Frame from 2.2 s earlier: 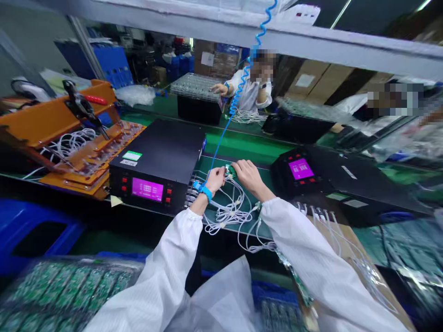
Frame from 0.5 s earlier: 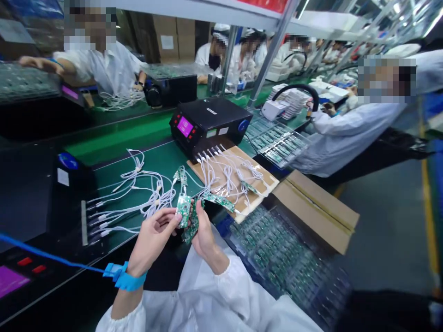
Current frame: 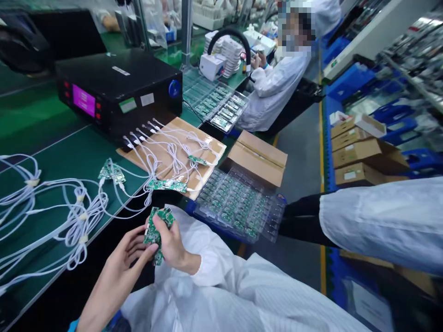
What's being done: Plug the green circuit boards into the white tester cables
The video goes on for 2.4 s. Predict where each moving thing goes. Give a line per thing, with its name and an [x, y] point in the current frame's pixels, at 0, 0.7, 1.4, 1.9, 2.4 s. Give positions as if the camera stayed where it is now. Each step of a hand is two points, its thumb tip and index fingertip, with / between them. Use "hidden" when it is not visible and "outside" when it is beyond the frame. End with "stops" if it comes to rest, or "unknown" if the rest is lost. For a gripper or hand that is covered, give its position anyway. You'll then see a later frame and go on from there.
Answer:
bunch of green circuit boards: [159, 231] [200, 228] [212, 216] [210, 215] hidden
left hand: [157, 246]/[148, 227] [178, 249]/[174, 236] [164, 247]/[160, 237] stops
right hand: [154, 215]/[151, 223] [199, 210]/[197, 218] [213, 211]/[217, 213] [212, 209]/[214, 210] unknown

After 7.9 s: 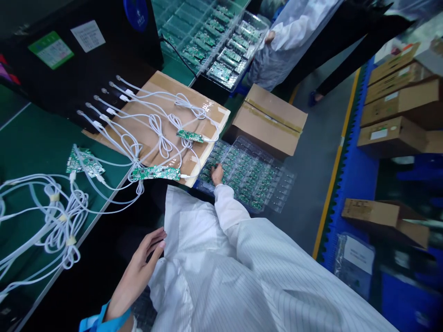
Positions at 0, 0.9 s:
right hand: [213, 167]/[215, 164] [226, 178]/[219, 168]

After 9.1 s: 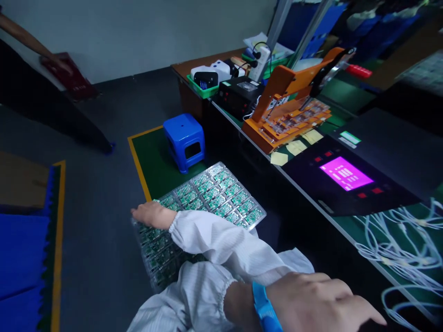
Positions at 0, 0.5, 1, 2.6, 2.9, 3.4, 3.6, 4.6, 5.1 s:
white tester cable: hidden hidden hidden outside outside outside [433, 219] outside outside
left hand: outside/[382, 318] outside outside unknown
right hand: [142, 215]/[135, 216] [196, 219]/[189, 212] [417, 304]/[402, 286] outside outside outside outside outside outside

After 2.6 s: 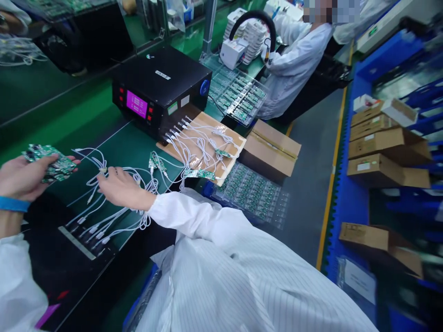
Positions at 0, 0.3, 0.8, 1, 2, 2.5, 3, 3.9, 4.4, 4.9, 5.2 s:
bunch of green circuit boards: hidden [42, 163] [4, 165] outside outside outside outside outside [25, 159] [28, 156] [28, 156]
white tester cable: [99, 177] [99, 177] [95, 185] [96, 186] [83, 186] [83, 185] [81, 187] [81, 186] [81, 187] stops
right hand: [102, 186]/[98, 183] [104, 173]/[106, 165] [83, 162]/[96, 143] [81, 160]/[78, 156] [45, 156]/[52, 165] [45, 150]/[55, 162] [43, 158]/[57, 169] [50, 151]/[35, 151] [42, 156]/[40, 158] stops

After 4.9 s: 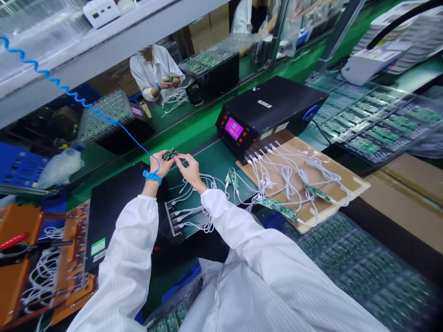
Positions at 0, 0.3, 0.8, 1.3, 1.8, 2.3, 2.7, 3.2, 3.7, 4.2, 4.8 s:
bunch of green circuit boards: [170, 155] [169, 155] [173, 156] [168, 164] [170, 165] [159, 160] [163, 161] [164, 161] [164, 162] [166, 160] [161, 155]
white tester cable: [187, 184] [186, 185] [188, 183] [188, 181] [186, 183] [189, 173] [187, 177] [188, 177] [187, 169] [188, 169] [184, 176]
white tester cable: hidden hidden hidden hidden hidden hidden [202, 191] [207, 188] [202, 182] [203, 181] [198, 192]
left hand: [176, 157]/[175, 155] [175, 157]/[175, 156] [178, 160]/[174, 156] [178, 154]/[177, 159] [180, 155]/[177, 160] [156, 150]/[160, 153] [162, 148]/[163, 153] [163, 149]/[164, 153] [166, 149]/[165, 154] [170, 156]/[167, 153] [166, 148]/[161, 150]
right hand: [176, 159]/[174, 159] [175, 158]/[173, 159] [179, 154]/[177, 156] [179, 161]/[179, 161] [180, 161]/[178, 163] [171, 169]/[166, 169] [198, 169]/[198, 168] [199, 177]/[198, 178] [184, 183]/[184, 184] [180, 183]/[181, 185] [175, 162]/[175, 163]

